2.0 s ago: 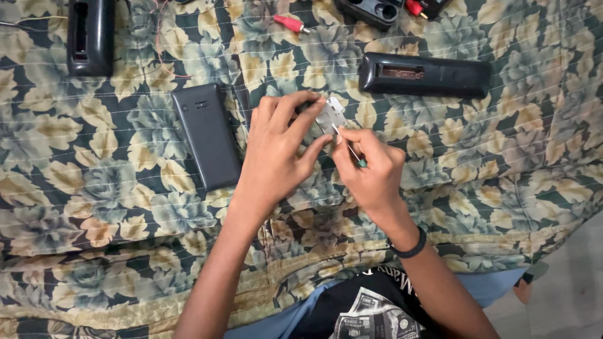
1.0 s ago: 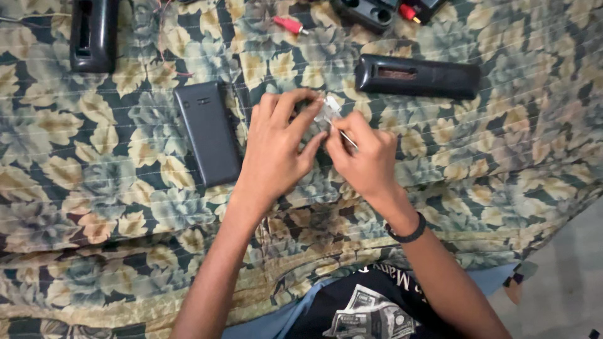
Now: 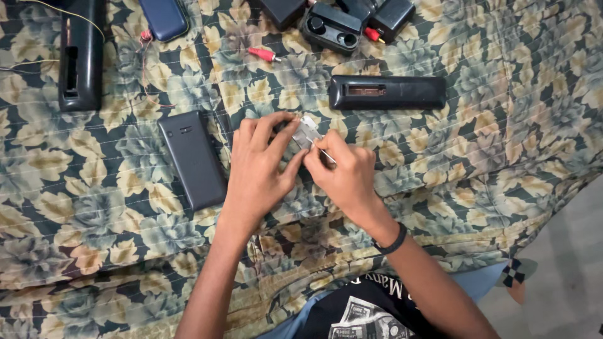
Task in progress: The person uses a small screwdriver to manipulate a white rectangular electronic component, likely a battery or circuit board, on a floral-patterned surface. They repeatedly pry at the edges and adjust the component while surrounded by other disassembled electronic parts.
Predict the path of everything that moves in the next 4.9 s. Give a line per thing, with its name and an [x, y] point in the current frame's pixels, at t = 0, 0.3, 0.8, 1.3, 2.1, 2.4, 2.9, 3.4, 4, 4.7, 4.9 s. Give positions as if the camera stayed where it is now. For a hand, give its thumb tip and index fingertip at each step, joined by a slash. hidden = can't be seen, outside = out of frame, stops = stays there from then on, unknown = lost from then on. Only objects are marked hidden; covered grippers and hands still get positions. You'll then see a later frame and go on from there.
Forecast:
small green-handled screwdriver: [326, 154] [322, 145] [339, 151] [328, 153] [331, 152] [331, 154] [324, 146] [331, 151] [327, 153] [321, 144] [336, 144]
right hand: [311, 145]/[321, 147] [306, 139]/[318, 142] [327, 142]/[331, 143] [317, 150]/[323, 147] [315, 145]/[323, 145] [316, 147]/[324, 148] [310, 139]/[318, 142] [317, 146]/[323, 145] [311, 145]/[319, 147] [306, 138]/[314, 139] [321, 134]/[324, 132]

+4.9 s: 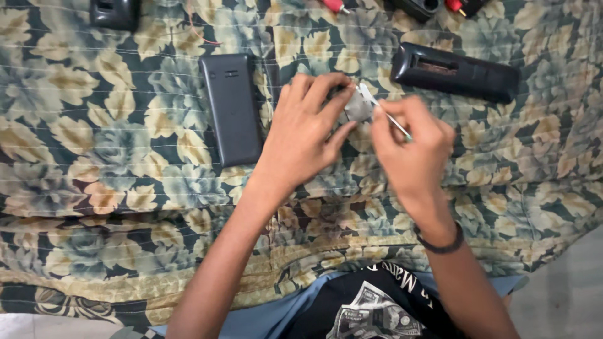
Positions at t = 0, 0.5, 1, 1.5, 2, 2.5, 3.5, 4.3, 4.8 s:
small green-handled screwdriver: [393, 121] [390, 131] [381, 135] [379, 124] [393, 136] [385, 134] [386, 124] [388, 130] [389, 130]
right hand: [378, 108]/[383, 106] [379, 126]/[383, 117] [367, 126]/[377, 124] [361, 111]/[374, 114] [379, 125]/[387, 125] [371, 124]/[379, 124] [373, 116]/[380, 114] stops

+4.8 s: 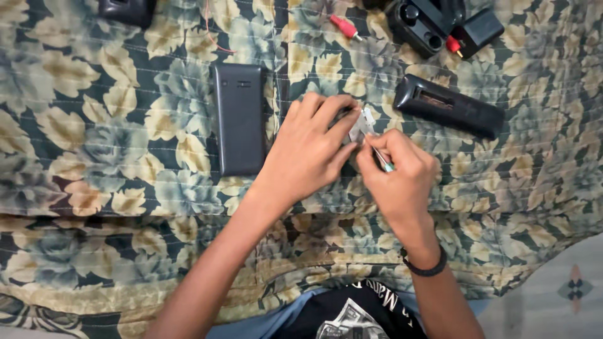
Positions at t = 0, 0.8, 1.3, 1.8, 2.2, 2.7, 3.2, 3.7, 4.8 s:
small green-handled screwdriver: [380, 155] [377, 158] [379, 158] [379, 150] [397, 159] [385, 161] [378, 151] [389, 160] [393, 153]
right hand: [365, 140]/[375, 143] [362, 145]/[371, 145] [363, 146]/[374, 148] [361, 138]/[373, 137] [384, 147]/[387, 144] [372, 152]/[376, 147] [364, 144]/[372, 142] [377, 150]/[379, 147] [395, 155]/[388, 148]

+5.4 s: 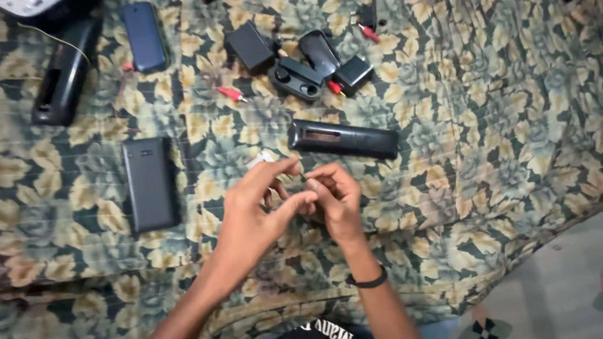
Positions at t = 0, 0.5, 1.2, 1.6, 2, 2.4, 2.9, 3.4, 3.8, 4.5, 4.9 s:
small green-handled screwdriver: [311, 182] [301, 180] [307, 194] [311, 191] [304, 183] [304, 176] [313, 182] [307, 185] [302, 188] [307, 178] [334, 175]
white-silver rectangular component: [263, 160] [263, 160] [263, 160] [263, 160] [263, 160] [267, 161] [281, 175] [280, 175] [281, 174] [283, 172] [265, 192]
left hand: [308, 196]/[296, 160] [285, 183]/[284, 177] [269, 191]/[270, 192] [237, 177]/[240, 173] [235, 168]/[218, 146] [276, 174]/[253, 148] [288, 187]/[271, 158] [287, 188]/[269, 156] [285, 185]/[270, 155] [284, 187]/[276, 157] [270, 196]/[263, 186]
right hand: [312, 174]/[309, 171] [305, 183]/[298, 182] [301, 195]/[296, 193] [305, 190]/[299, 190] [304, 184]/[299, 181] [305, 179]/[298, 171] [301, 174]/[302, 171] [298, 179]/[298, 174] [293, 182]/[297, 174] [293, 173]/[301, 172] [339, 170]/[324, 182]

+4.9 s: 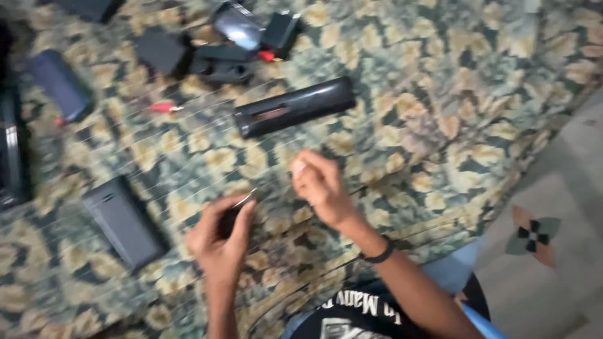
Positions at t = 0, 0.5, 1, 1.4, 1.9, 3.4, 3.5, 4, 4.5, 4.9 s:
small green-handled screwdriver: [301, 167] hidden hidden hidden [303, 178] [310, 175] [308, 178] [308, 177] [300, 181] [307, 177]
white-silver rectangular component: [241, 202] [257, 198] [262, 195] [260, 196] [260, 198] [273, 204] [272, 202] [275, 209] [270, 196] [269, 190]
left hand: [248, 204]/[236, 197] [256, 207]/[253, 191] [262, 201]/[257, 192] [260, 200]/[256, 192] [259, 206]/[249, 185] [263, 211]/[260, 203] [262, 209]/[259, 202] [266, 213]/[263, 206] [264, 203]/[260, 199] [266, 202]/[262, 199]
right hand: [302, 161]/[295, 176] [269, 194]/[273, 181] [271, 194]/[297, 190] [271, 195]/[280, 186] [276, 193]/[295, 187] [284, 189]/[307, 183] [284, 189]/[306, 184] [282, 193]/[306, 186] [273, 197]/[299, 190] [274, 187]/[302, 179]

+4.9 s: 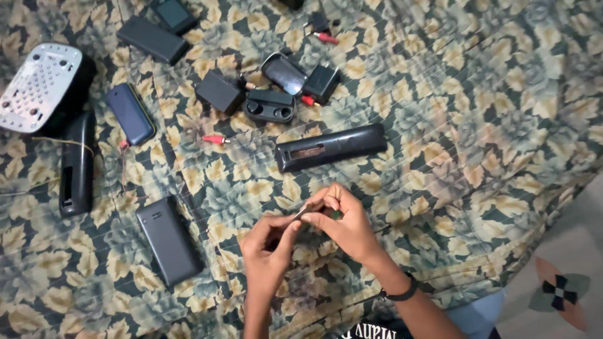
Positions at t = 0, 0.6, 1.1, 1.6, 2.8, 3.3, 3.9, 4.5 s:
small green-handled screwdriver: [335, 206] [343, 184] [350, 190] [339, 191] [338, 197] [311, 193] [292, 195] [295, 196]
white-silver rectangular component: [300, 215] [271, 209] [270, 212] [269, 218] [273, 197] [275, 196] [276, 198] [285, 204]
left hand: [295, 225]/[292, 223] [273, 216]/[265, 204] [275, 218]/[262, 196] [275, 215]/[269, 218] [281, 206]/[266, 179] [282, 208]/[263, 184] [276, 210]/[267, 194] [287, 215]/[279, 193]
right hand: [305, 212]/[331, 207] [336, 171]/[329, 192] [340, 176]/[335, 199] [329, 181]/[333, 201] [344, 193]/[326, 197] [313, 194]/[313, 189] [295, 195]/[296, 188] [298, 198]/[301, 193]

